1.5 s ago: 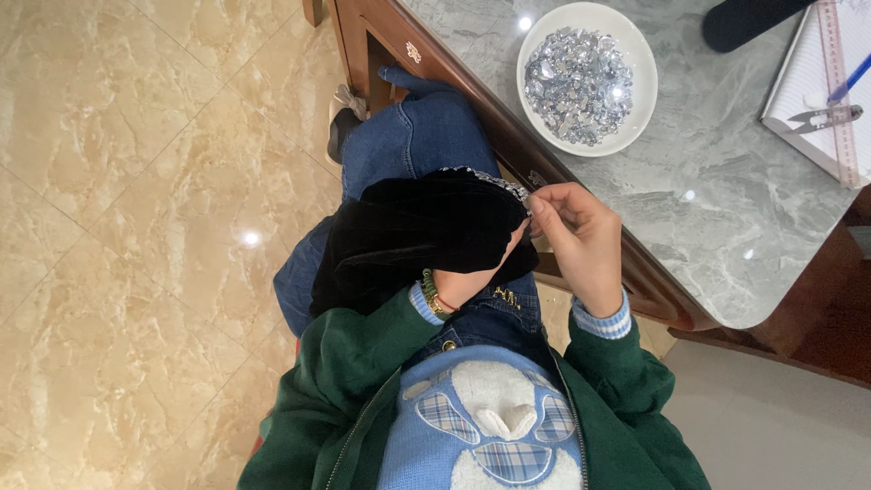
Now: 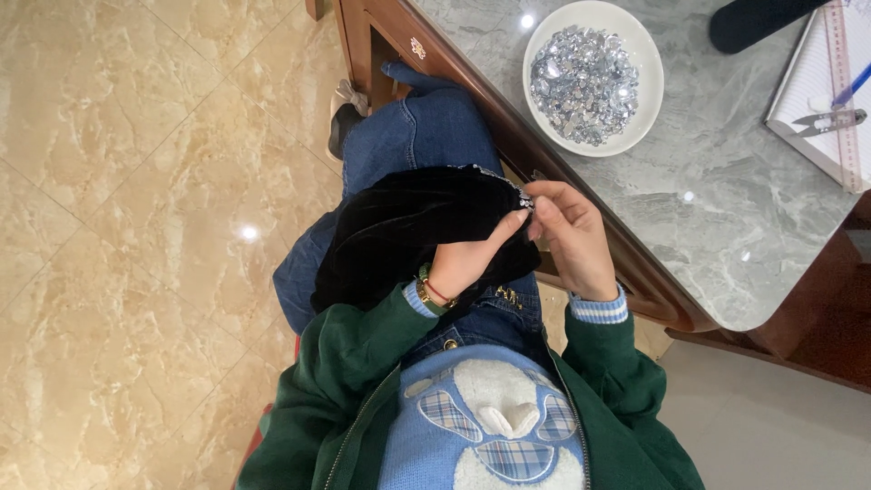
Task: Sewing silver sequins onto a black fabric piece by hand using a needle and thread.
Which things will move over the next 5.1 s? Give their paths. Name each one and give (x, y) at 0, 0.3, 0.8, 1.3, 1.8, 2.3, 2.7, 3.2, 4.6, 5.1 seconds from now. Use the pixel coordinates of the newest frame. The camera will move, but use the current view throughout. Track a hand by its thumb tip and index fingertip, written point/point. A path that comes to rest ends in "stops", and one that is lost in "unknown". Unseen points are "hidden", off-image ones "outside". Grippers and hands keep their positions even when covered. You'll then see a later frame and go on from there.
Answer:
sewing needle with black thread: (531, 199) (528, 184) (534, 190) (540, 200) (544, 203) (646, 211) (712, 237) (722, 248) (672, 218) (503, 230)
left hand: (531, 215)/(499, 193) (535, 209)/(497, 195) (533, 214)/(504, 196) (544, 220)/(509, 204) (539, 217)/(506, 203) (530, 209)/(501, 200) (517, 211)/(514, 201) (525, 221)/(517, 212) (501, 235)/(505, 217) (492, 235)/(487, 231)
right hand: (539, 202)/(529, 186) (542, 195)/(531, 189) (541, 196)/(540, 200) (546, 194)/(550, 197) (552, 195)/(553, 203) (644, 205)/(636, 205) (716, 234)/(705, 238) (723, 244)/(710, 248) (675, 213)/(678, 218) (511, 233)/(507, 223)

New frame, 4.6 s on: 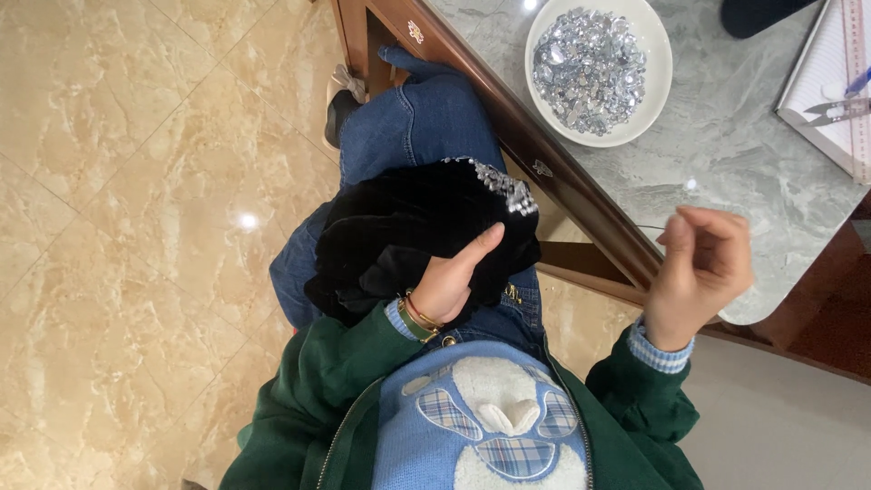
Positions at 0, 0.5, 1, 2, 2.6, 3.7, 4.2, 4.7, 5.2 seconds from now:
sewing needle with black thread: (676, 215) (501, 227) (514, 218) (517, 215) (521, 209) stops
left hand: (499, 232)/(503, 212) (490, 230)/(485, 225) (487, 204)/(480, 214) (474, 190)/(486, 208) (437, 188)/(465, 213) (451, 191)/(478, 216) (454, 191)/(483, 218) stops
right hand: (679, 209)/(683, 215) (509, 229)/(505, 220) (516, 226)/(518, 217) (520, 220)/(523, 216) (526, 216)/(530, 216) (523, 213)/(528, 211) (521, 207)/(525, 207) stops

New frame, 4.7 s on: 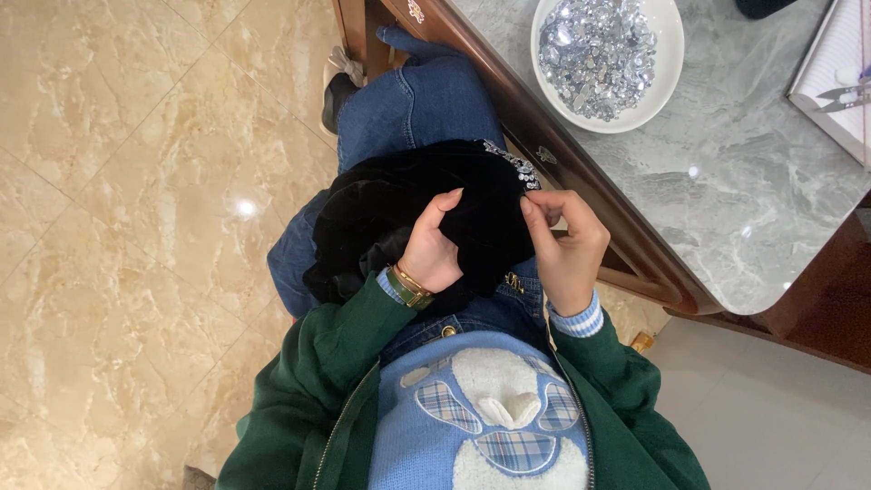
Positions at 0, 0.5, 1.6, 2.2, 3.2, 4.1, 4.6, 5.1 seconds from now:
sewing needle with black thread: (523, 192) (521, 193) (515, 176) (523, 170) (696, 161) (527, 159) (553, 161) (626, 200)
left hand: (460, 173)/(486, 202) (461, 174)/(485, 204) (465, 188)/(491, 206) (506, 202)/(496, 186) (500, 208)/(493, 194) (446, 196)/(442, 215) (449, 202)/(446, 220) (453, 222)/(456, 227)
right hand: (523, 197)/(528, 194) (519, 196)/(525, 194) (515, 183)/(516, 176) (522, 168)/(528, 172) (689, 160)/(678, 170) (535, 162)/(522, 145) (575, 165)/(563, 160) (625, 202)/(627, 198)

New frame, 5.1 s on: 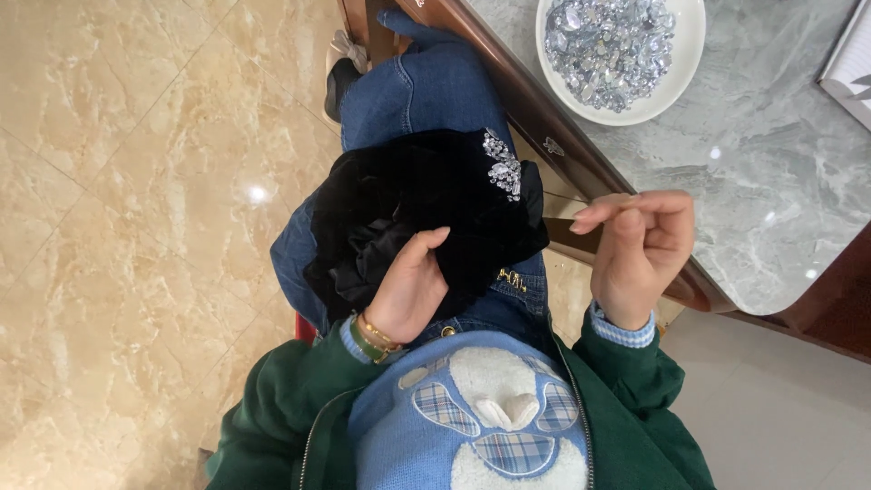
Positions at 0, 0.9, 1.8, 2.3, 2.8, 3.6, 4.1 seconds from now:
black velvet fabric with sequin trim: (425, 225) (407, 216) stops
sewing needle with black thread: (631, 206) (544, 209) (537, 208) (509, 208) (537, 194) (516, 202) (524, 197)
left hand: (448, 227)/(452, 231) (191, 78)/(184, 52) (111, 329)/(114, 316) unknown
right hand: (631, 209)/(633, 204) (541, 209)/(542, 208) (533, 208)/(535, 205) (505, 210)/(504, 206) (535, 191)/(534, 193) (521, 205)/(518, 199) (529, 200)/(526, 195)

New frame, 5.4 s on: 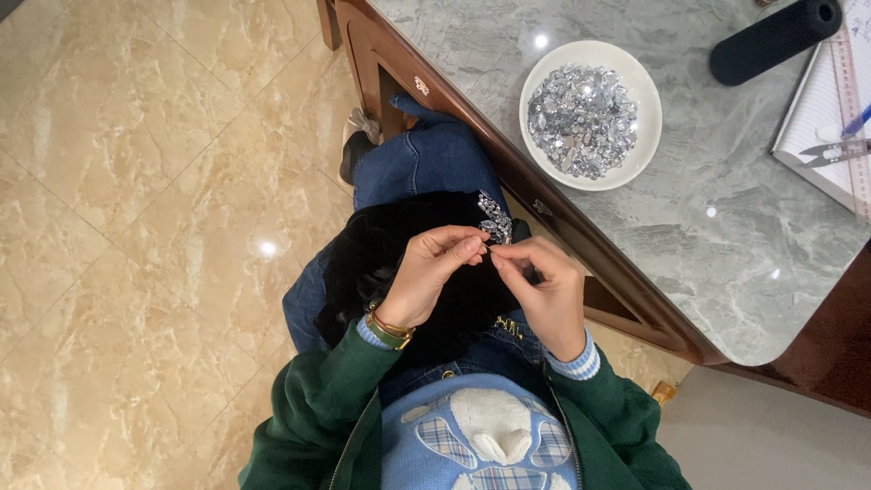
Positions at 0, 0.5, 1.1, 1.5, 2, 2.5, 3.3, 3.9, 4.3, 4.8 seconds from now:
sewing needle with black thread: (489, 246) (492, 247) (493, 247) (497, 248) (489, 240) (547, 236) (569, 261) (575, 267) (563, 271) (560, 278)
left hand: (479, 239)/(486, 233) (476, 241)/(491, 237) (481, 245)/(491, 237) (497, 254)/(496, 240) (487, 248)/(493, 241) (487, 228)/(484, 228) (437, 228)/(420, 225) (424, 253)/(408, 265) (400, 258)/(400, 265) (447, 248)/(446, 246)
right hand: (492, 256)/(492, 248) (500, 254)/(496, 247) (500, 257)/(494, 251) (504, 253)/(503, 241) (494, 248)/(487, 241) (552, 235)/(551, 234) (581, 256)/(583, 256) (592, 260)/(592, 257) (582, 261)/(583, 260) (577, 270)/(580, 269)

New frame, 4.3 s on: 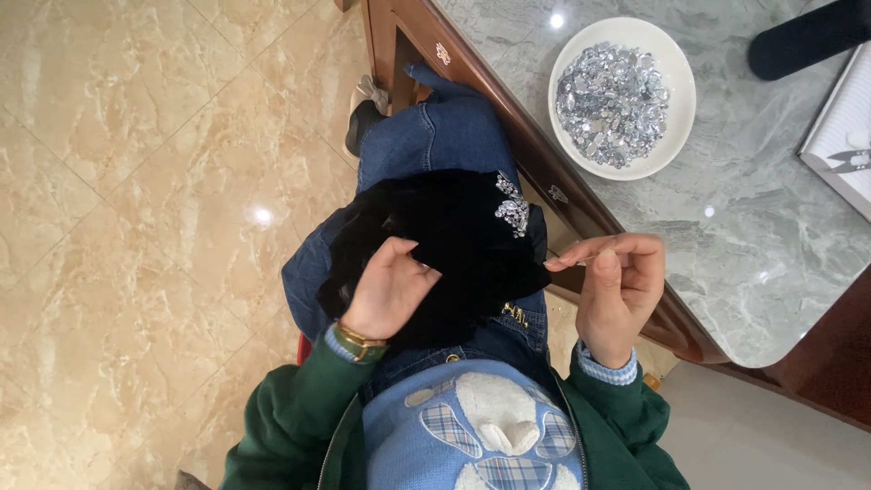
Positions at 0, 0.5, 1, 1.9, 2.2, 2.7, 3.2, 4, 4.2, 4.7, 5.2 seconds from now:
sewing needle with black thread: (588, 261) (585, 268) (606, 247) (551, 223) (519, 226) (493, 235) (485, 234) (484, 238) (484, 240) (499, 236) (496, 237)
left hand: (415, 236)/(415, 243) (462, 229)/(460, 226) (454, 228)/(453, 226) (457, 229)/(452, 205) (463, 229)/(458, 206) (473, 238)/(464, 214) (471, 238)/(463, 215) (481, 240)/(467, 212) stops
right hand: (610, 252)/(609, 250) (605, 261)/(607, 260) (631, 240)/(635, 242) (559, 221)/(563, 218) (531, 227)/(530, 225) (497, 240)/(497, 231) (489, 240)/(487, 228) (483, 247)/(484, 228) (483, 248)/(485, 229) (502, 238)/(508, 232) (501, 241)/(502, 238)

